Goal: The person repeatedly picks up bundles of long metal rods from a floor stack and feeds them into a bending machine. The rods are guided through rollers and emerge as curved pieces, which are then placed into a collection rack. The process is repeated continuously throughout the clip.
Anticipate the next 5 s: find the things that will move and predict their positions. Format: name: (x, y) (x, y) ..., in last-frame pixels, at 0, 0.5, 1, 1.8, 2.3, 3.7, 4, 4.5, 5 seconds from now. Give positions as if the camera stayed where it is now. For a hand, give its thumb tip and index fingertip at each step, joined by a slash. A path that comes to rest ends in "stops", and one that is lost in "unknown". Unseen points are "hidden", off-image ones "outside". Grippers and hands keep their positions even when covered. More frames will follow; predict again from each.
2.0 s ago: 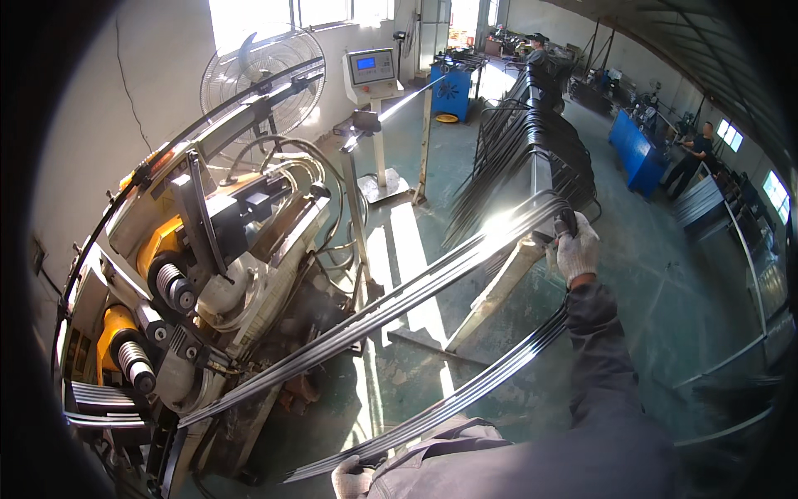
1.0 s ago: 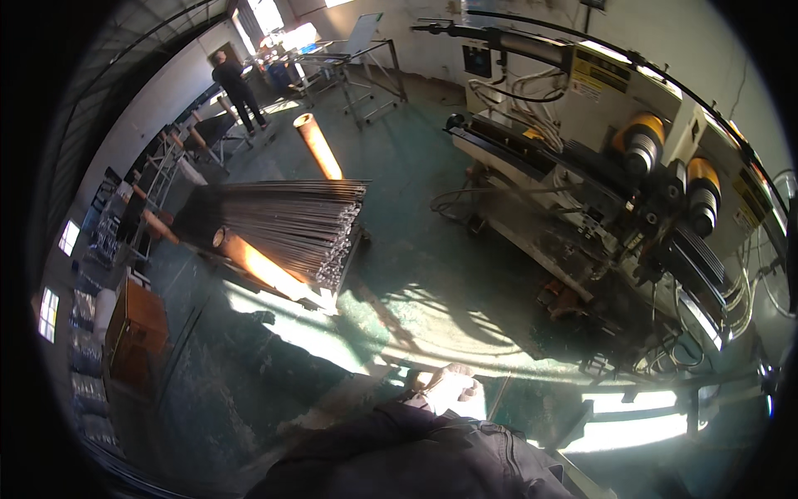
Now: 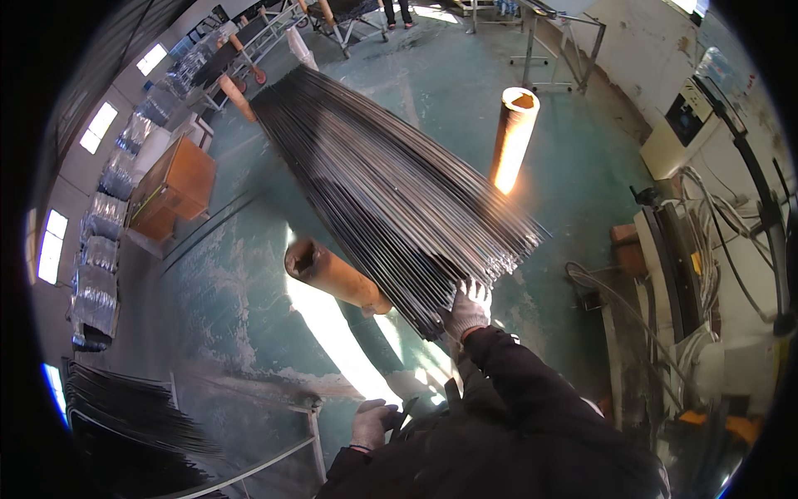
bundle of long metal rods: hidden hidden (372, 191) (396, 217) (414, 298) (693, 485) (694, 481) (685, 481) (691, 482)
left hand: (390, 409)/(391, 404) (396, 368)/(392, 362) (404, 332)/(400, 329) (393, 320)/(397, 316) (407, 258)/(413, 264) (729, 292)/(729, 296) (730, 301)/(732, 305) (716, 307)/(719, 305) (722, 340)/(722, 346)
right hand: (443, 310)/(463, 280) (439, 287)/(451, 270) (444, 283)/(448, 281) (442, 282)/(461, 284) (537, 484)/(543, 486) outside (681, 496)/(686, 496) (679, 483)/(679, 484) (685, 494)/(684, 486)

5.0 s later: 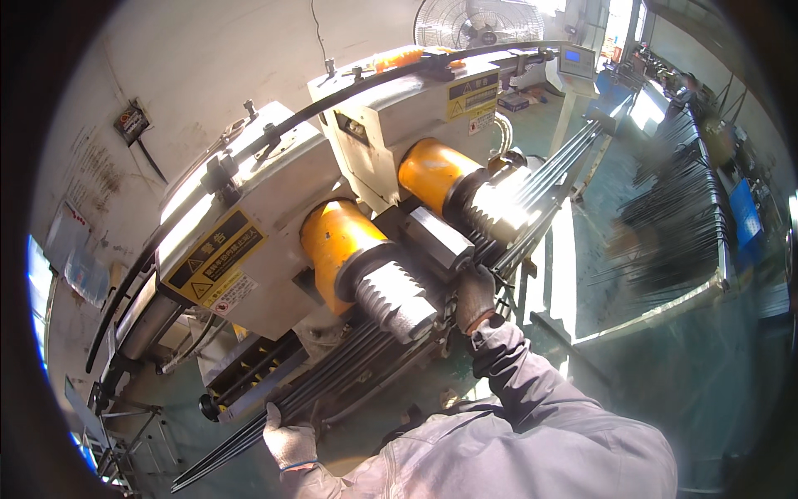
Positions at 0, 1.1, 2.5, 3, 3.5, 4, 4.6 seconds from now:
bundle of long metal rods: (443, 284) (408, 310) (463, 319) (457, 301) (452, 272) (442, 263) (458, 276)
left hand: (263, 406)/(269, 394) (200, 459)/(203, 450) (310, 440)/(308, 432) (324, 425)/(317, 417) (316, 437)/(310, 425) (233, 443)/(241, 452) (100, 335)/(102, 313)
right hand: (463, 259)/(453, 270) (494, 373)/(497, 381) (497, 376)/(504, 376) (482, 369)/(485, 371) (503, 369)/(507, 369) (487, 277)/(480, 270) (458, 237)/(448, 235)

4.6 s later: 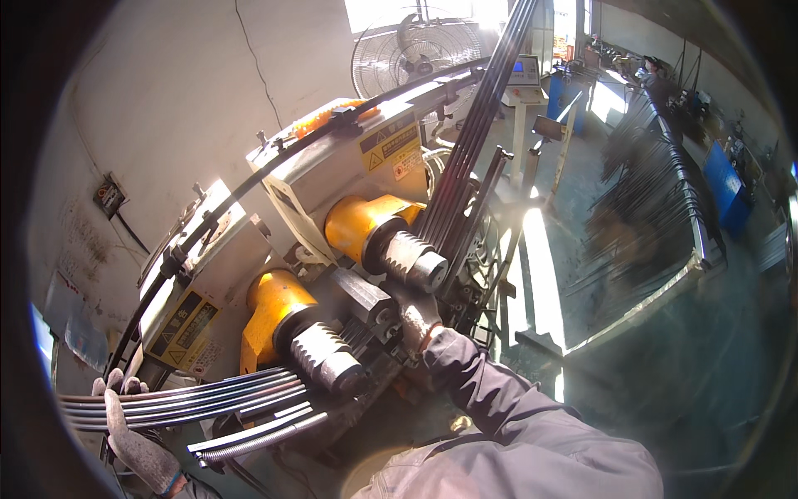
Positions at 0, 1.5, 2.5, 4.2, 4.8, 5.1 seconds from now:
bundle of long metal rods: (380, 327) (378, 337) (385, 334) (461, 359) (732, 295) (730, 239)
left hand: (101, 392)/(101, 376) (155, 236)/(165, 224) (135, 247)/(138, 231) unknown
right hand: (392, 285)/(383, 285) (385, 282)/(381, 274) (387, 298)/(381, 292) (465, 331)/(461, 332) (729, 289)/(731, 283) (713, 240)/(716, 231)

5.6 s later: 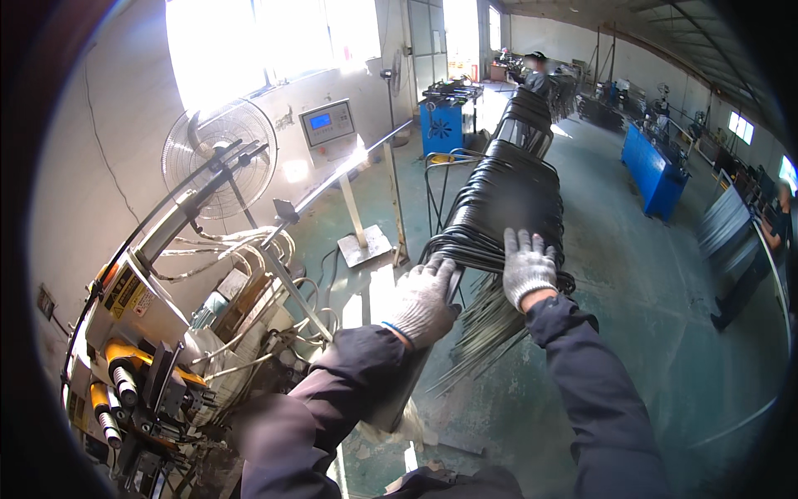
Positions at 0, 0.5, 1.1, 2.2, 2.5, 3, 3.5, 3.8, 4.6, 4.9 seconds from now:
bundle of long metal rods: (484, 259) (502, 212) (508, 156) hidden hidden hidden hidden hidden hidden hidden
stack of U-shaped black rods: (509, 206) (509, 186) (515, 153) hidden hidden hidden hidden hidden hidden hidden
left hand: (458, 307)/(452, 261) (485, 209)/(485, 179) (510, 163)/(508, 145) (494, 228)/(482, 215) (518, 392)/(510, 401) outside unknown
right hand: (514, 260)/(513, 232) (514, 221)/(512, 190) (509, 162)/(509, 142) unknown

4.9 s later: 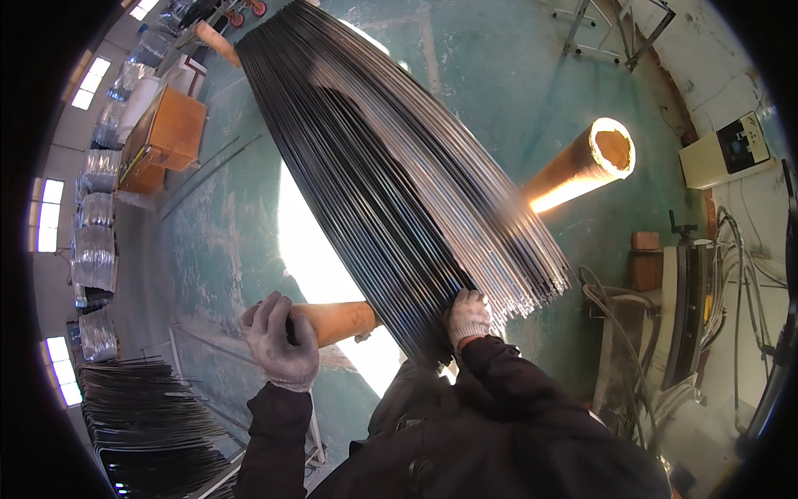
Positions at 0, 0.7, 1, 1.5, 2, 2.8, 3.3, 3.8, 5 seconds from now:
bundle of long metal rods: (393, 187) (393, 211) (405, 260) (465, 367) outside outside outside stops
left hand: (295, 318)/(288, 302) (316, 326)/(302, 316) (433, 353)/(430, 338) (471, 349)/(475, 352) (657, 478)/(659, 476) (712, 385)/(705, 389) (695, 430)/(687, 436) (711, 377)/(708, 378) (698, 435)/(692, 436)
right hand: (451, 311)/(464, 300) (456, 303)/(471, 298) (494, 380)/(513, 373) (534, 494)/(543, 493) outside outside outside outside outside

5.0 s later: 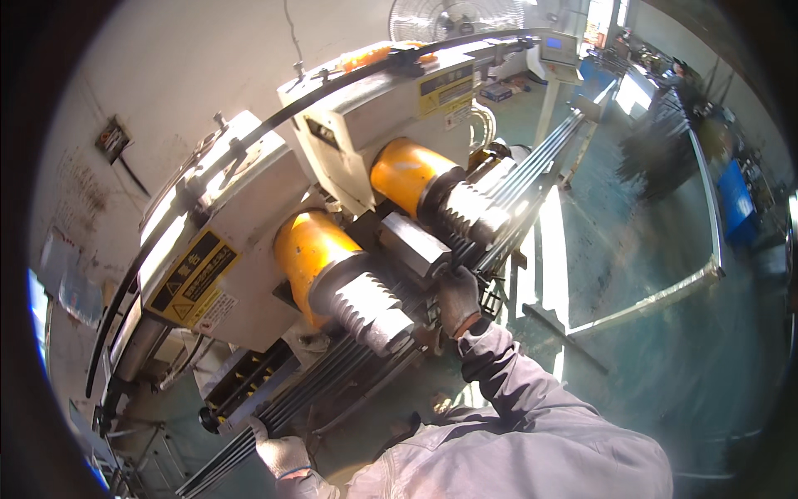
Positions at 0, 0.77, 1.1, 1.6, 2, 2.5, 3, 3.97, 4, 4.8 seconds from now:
bundle of long metal rods: (424, 287) (372, 331) (322, 378) (393, 321) (480, 284) (482, 301) (440, 266) (414, 277) (413, 277) (406, 287)
left hand: (249, 417)/(261, 403) (187, 488)/(187, 481) (187, 498)/(185, 489) (181, 495)/(181, 484) outside/(204, 498) (321, 457)/(317, 448) (300, 439)/(300, 427) (144, 433)/(146, 416) (135, 425)/(135, 407) (204, 177)/(210, 172)
right hand: (442, 265)/(433, 276) (494, 357)/(494, 364) (494, 381)/(493, 392) (485, 406)/(490, 408) (473, 375)/(478, 375) (488, 342)/(490, 346) (473, 320)/(469, 318) (445, 244)/(428, 248) (443, 244)/(427, 246) (433, 241)/(427, 235)

